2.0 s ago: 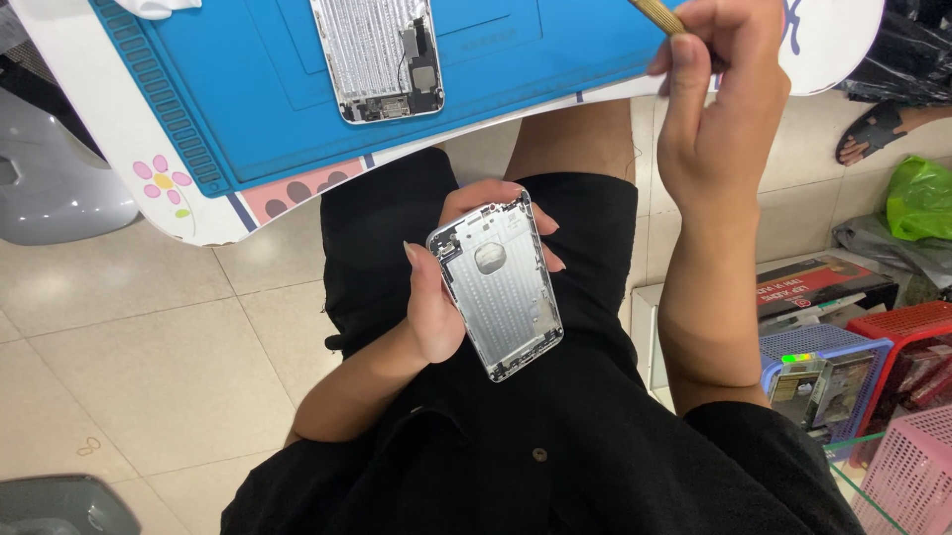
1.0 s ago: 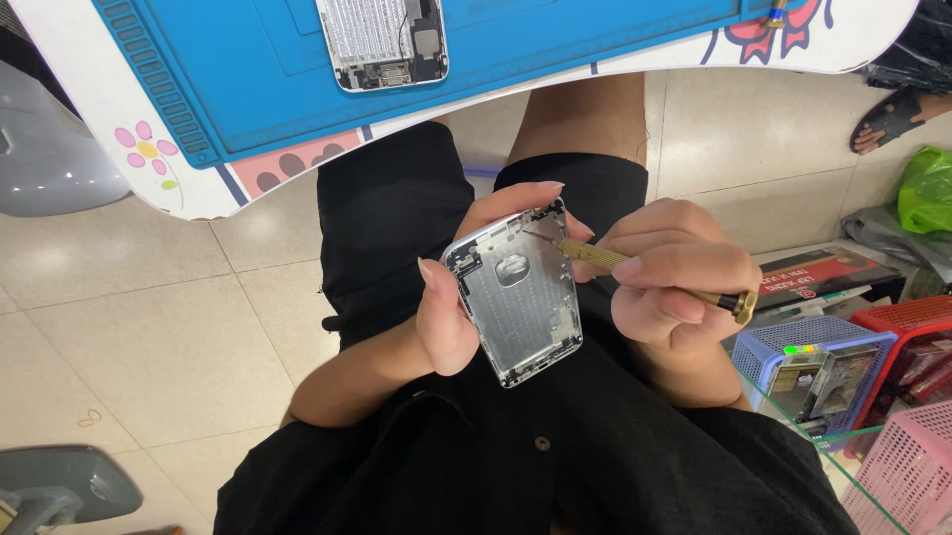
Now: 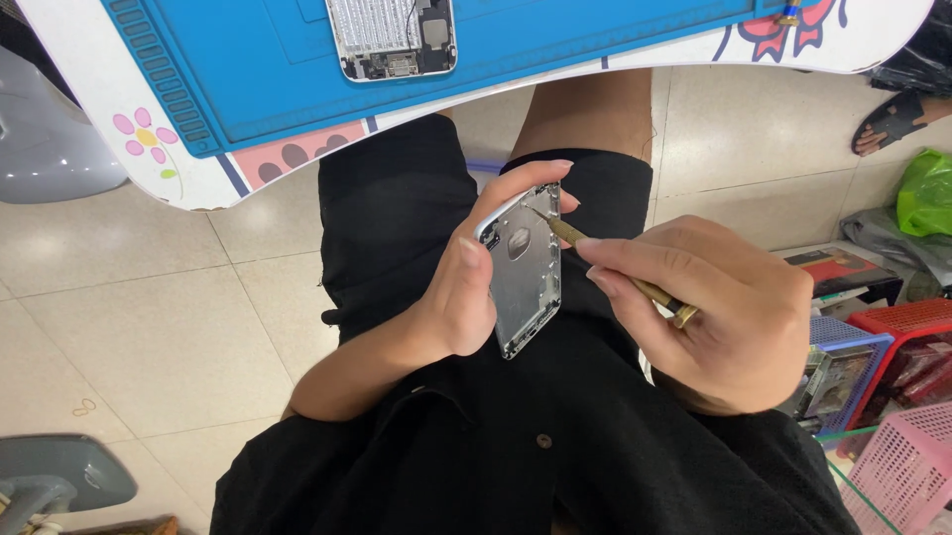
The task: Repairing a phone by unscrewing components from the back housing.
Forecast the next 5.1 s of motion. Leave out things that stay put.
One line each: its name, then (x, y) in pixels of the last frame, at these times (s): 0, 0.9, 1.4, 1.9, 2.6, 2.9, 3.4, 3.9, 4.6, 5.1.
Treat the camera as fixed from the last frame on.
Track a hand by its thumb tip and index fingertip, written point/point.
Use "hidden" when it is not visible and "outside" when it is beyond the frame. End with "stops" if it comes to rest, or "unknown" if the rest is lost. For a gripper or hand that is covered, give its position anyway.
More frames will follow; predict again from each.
silver phone back housing: (522, 270) (510, 260) (509, 257) (504, 263) (498, 290) (488, 284) (484, 240) (489, 200) stops
gold precision screwdriver: (613, 265) (600, 236) (585, 225) (612, 233) (592, 256) (584, 253) (724, 50) outside hidden hidden
left hand: (456, 247)/(550, 176) (451, 241)/(538, 164) (438, 239)/(539, 159) (432, 246)/(534, 151) (413, 284)/(534, 178) (396, 269)/(525, 169) (387, 206)/(515, 133) (401, 154)/(517, 115) stops
right hand: (597, 267)/(599, 238) (565, 256)/(574, 193) (562, 233)/(565, 187) (566, 247)/(589, 175) (577, 263)/(587, 244) (577, 257)/(581, 244) (705, 46)/(728, 27) outside outside outside

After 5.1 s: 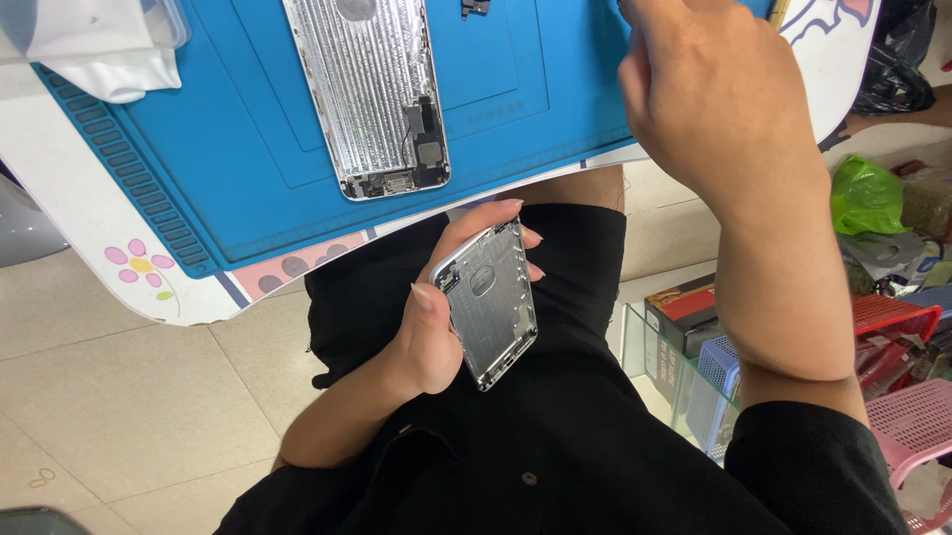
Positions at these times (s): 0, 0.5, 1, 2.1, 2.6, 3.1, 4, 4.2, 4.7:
silver phone back housing: (488, 305) (488, 301) (487, 297) (499, 321) (519, 359) (529, 373) (499, 337) (415, 305) (242, 226)
gold precision screwdriver: hidden (628, 11) (627, 13) (709, 149) (638, 335) (653, 341) (690, 258) (704, 207) outside
left hand: (410, 286)/(511, 208) (412, 282)/(511, 207) (409, 278)/(511, 205) (418, 299)/(523, 217) (404, 298)/(541, 238) (419, 309)/(553, 258) (443, 280)/(523, 221) (370, 251)/(407, 229) (202, 170)/(178, 162)
right hand: (646, 44)/(636, 13) (642, 44)/(642, 19) (645, 44)/(636, 12) (694, 142)/(721, 120) (640, 316)/(644, 312) (644, 343)/(666, 324) (654, 274)/(688, 241) (689, 210)/(685, 186) outside

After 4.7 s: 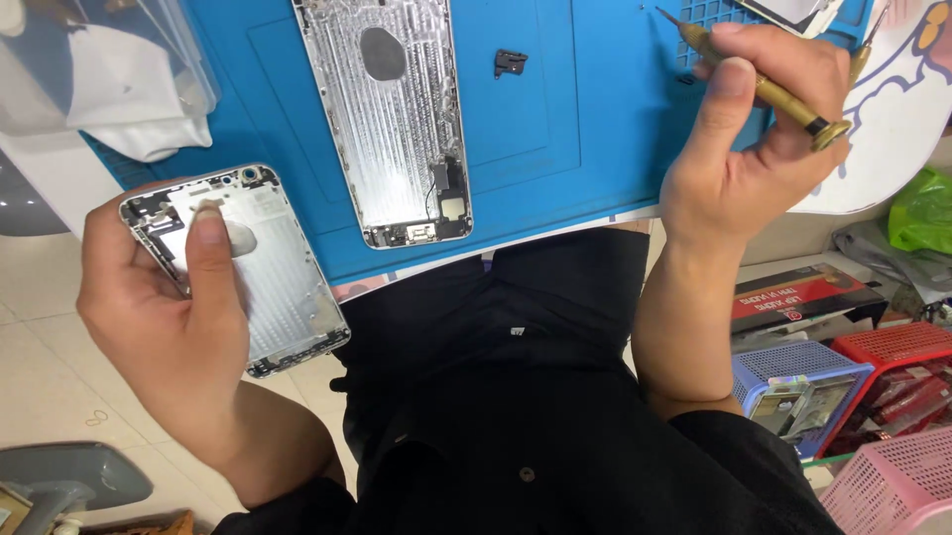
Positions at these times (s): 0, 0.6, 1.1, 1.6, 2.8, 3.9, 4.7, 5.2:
silver phone back housing: (245, 269) (248, 246) (247, 269) stops
gold precision screwdriver: (751, 77) (762, 90) (684, 392) (664, 446) (680, 464) (681, 466) (682, 462) (686, 460)
left hand: (207, 217)/(185, 205) (220, 217)/(134, 181) (535, 407)/(500, 378) (575, 449)/(550, 436) (574, 456)/(557, 450) stops
right hand: (731, 61)/(736, 40) (747, 80)/(745, 53) (701, 429)/(676, 362) (676, 489)/(656, 416) (684, 502)/(664, 431) (686, 500)/(664, 435) (679, 493)/(662, 429) (691, 493)/(669, 428)

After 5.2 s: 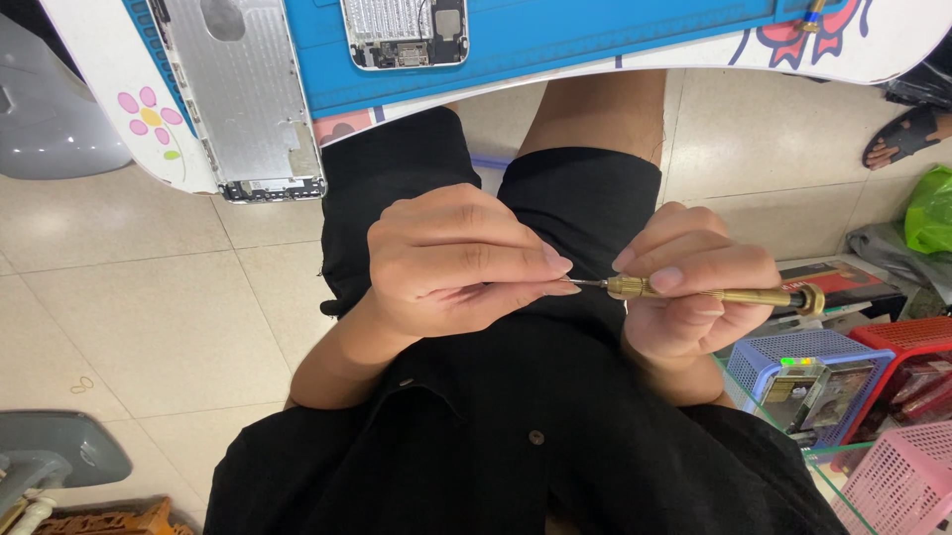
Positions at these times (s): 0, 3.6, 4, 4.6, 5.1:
left hand: (577, 287)/(560, 265) (612, 244)/(591, 234) (605, 194)/(599, 171) (607, 188)/(602, 158) (610, 189)/(607, 159)
right hand: (704, 316)/(678, 270) outside unknown

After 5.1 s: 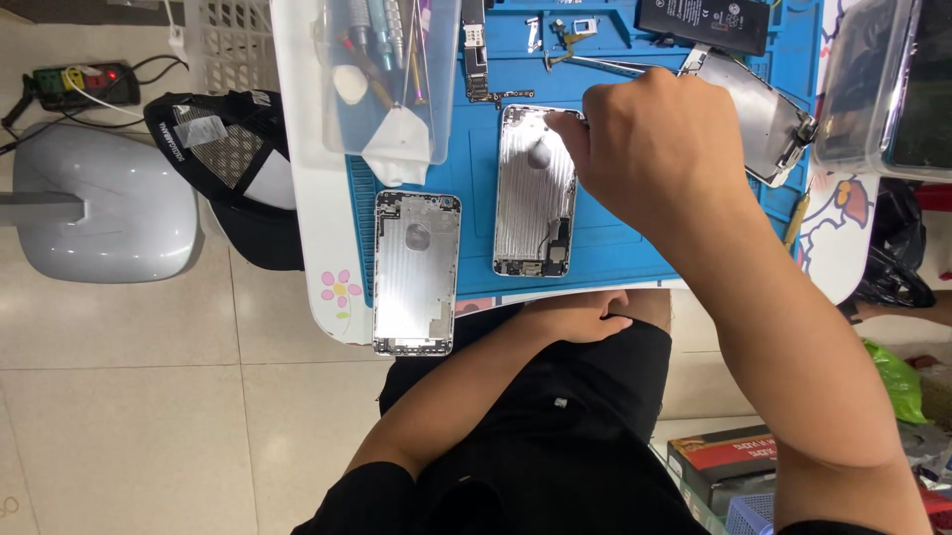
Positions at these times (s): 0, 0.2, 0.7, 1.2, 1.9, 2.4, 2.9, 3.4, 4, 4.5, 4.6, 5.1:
silver phone back housing: (416, 272) (416, 272) (416, 272) (416, 272) (416, 272) (416, 272) (416, 272) (397, 282) (545, 433) (574, 476) (584, 489) (627, 532)
gold precision screwdriver: hidden hidden hidden hidden hidden hidden (600, 356) (593, 383) (632, 398) (657, 413) (659, 421) outside
left hand: (625, 327)/(620, 303) (625, 325)/(618, 303) (621, 327)/(614, 301) (619, 326)/(612, 300) (614, 319)/(606, 297) (611, 315)/(612, 296) (459, 306)/(386, 257) (435, 316)/(343, 233) (510, 445)/(557, 368) (515, 405)/(628, 417) (531, 412)/(643, 429) (572, 465)/(660, 435)
right hand: (563, 125)/(607, 119) (567, 131)/(606, 110) (552, 123)/(599, 109) (565, 123)/(605, 108) (568, 100)/(594, 101) (566, 81)/(599, 73) (604, 355)/(604, 348) (593, 382)/(594, 375) (632, 397)/(635, 393) (657, 415)/(663, 413) (660, 422)/(665, 418) outside

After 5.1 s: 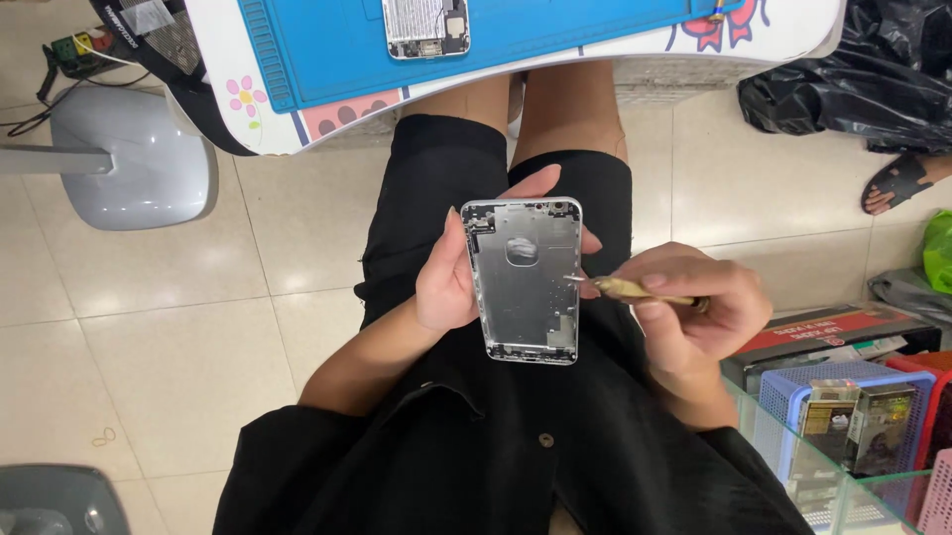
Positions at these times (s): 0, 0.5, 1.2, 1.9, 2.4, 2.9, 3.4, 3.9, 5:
silver phone back housing: (525, 279) (533, 288) (520, 251) (522, 255) (511, 241) (507, 246) (507, 250) (505, 250) (498, 242)
gold precision screwdriver: (640, 291) (571, 265) (554, 239) (554, 237) (557, 226) (562, 227) (548, 213) (546, 208) (528, 194)
left hand: (448, 201)/(554, 175) (464, 223)/(546, 231) (458, 199)/(545, 210) (466, 204)/(542, 214) (461, 180)/(544, 191) (457, 181)/(529, 196) (458, 178)/(533, 191) (454, 178)/(527, 193) (449, 172)/(523, 185)
right hand: (650, 290)/(667, 274) (571, 259)/(581, 239) (557, 243)/(562, 221) (555, 244)/(563, 222) (540, 250)/(557, 221) (556, 250)/(543, 222) (534, 250)/(549, 211) (524, 245)/(539, 213) (515, 227)/(526, 188)

